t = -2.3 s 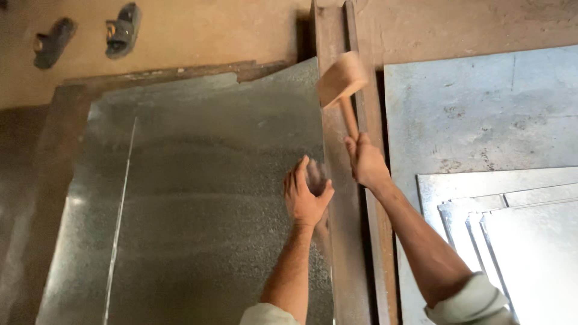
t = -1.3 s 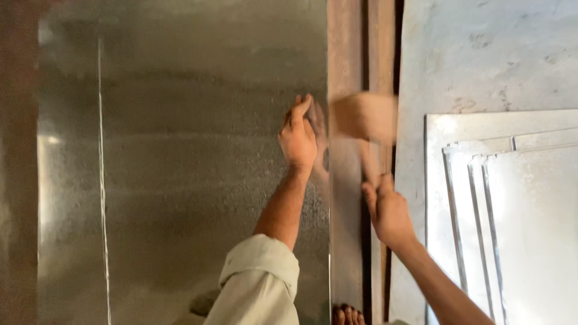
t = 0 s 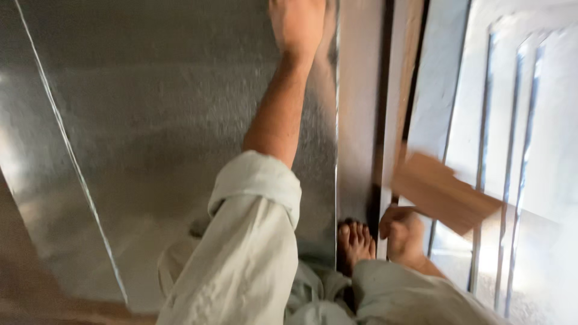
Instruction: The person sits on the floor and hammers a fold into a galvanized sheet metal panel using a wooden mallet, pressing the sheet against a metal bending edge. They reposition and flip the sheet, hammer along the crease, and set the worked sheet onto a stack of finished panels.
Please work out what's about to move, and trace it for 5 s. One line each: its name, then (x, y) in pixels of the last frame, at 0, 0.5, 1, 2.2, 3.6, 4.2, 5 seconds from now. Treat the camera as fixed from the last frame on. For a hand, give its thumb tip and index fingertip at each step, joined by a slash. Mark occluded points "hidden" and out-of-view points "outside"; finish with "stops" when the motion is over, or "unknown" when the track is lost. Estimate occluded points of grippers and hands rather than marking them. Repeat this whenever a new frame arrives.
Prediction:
wooden mallet: (443, 194) (457, 169) (499, 80) (517, 14) outside (434, 11) outside
right hand: (399, 220)/(397, 214) (375, 210)/(376, 208) (405, 140)/(395, 151) (406, 74)/(388, 98) (489, 58)/(440, 83) (465, 73)/(421, 93) (472, 18)/(428, 52)

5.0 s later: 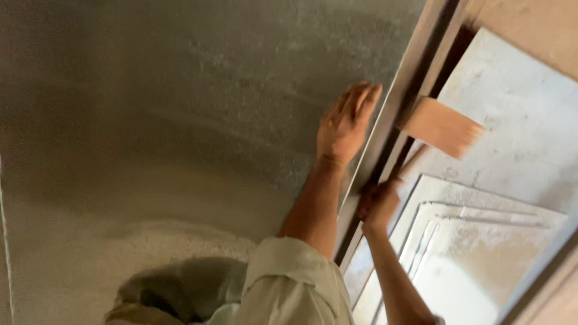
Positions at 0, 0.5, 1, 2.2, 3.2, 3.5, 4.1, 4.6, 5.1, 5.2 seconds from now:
wooden mallet: (440, 130) (451, 76) (444, 54) (501, 284) (464, 256) (432, 253) (374, 238) (368, 250) (384, 205) (427, 216)
left hand: (362, 103)/(375, 82) (363, 106)/(373, 95) (363, 106)/(371, 96) (327, 134)/(332, 118) (336, 125)/(340, 112) (336, 122)/(340, 111) (344, 120)/(347, 111) unknown
right hand: (428, 188)/(394, 195) (430, 138)/(400, 156) (433, 123)/(404, 141) (443, 251)/(410, 255) (388, 240)/(364, 252) (378, 259)/(356, 272) (353, 275)/(336, 283) (349, 287)/(335, 295) (370, 245)/(354, 259) (384, 237)/(364, 251)

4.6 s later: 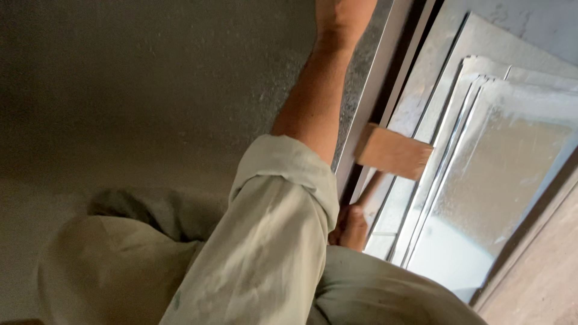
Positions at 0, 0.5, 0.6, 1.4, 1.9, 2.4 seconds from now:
wooden mallet: (392, 154) (420, 72) (484, 67) (409, 140) (392, 235) (396, 244)
large galvanized sheet metal panel: (158, 90) (158, 90) (158, 90) (158, 90) (158, 90) (0, 143)
right hand: (370, 204)/(353, 216) (400, 136)/(379, 159) (419, 120)/(392, 145) (361, 178)/(349, 187) (306, 200)/(300, 206) (319, 169)/(334, 172)

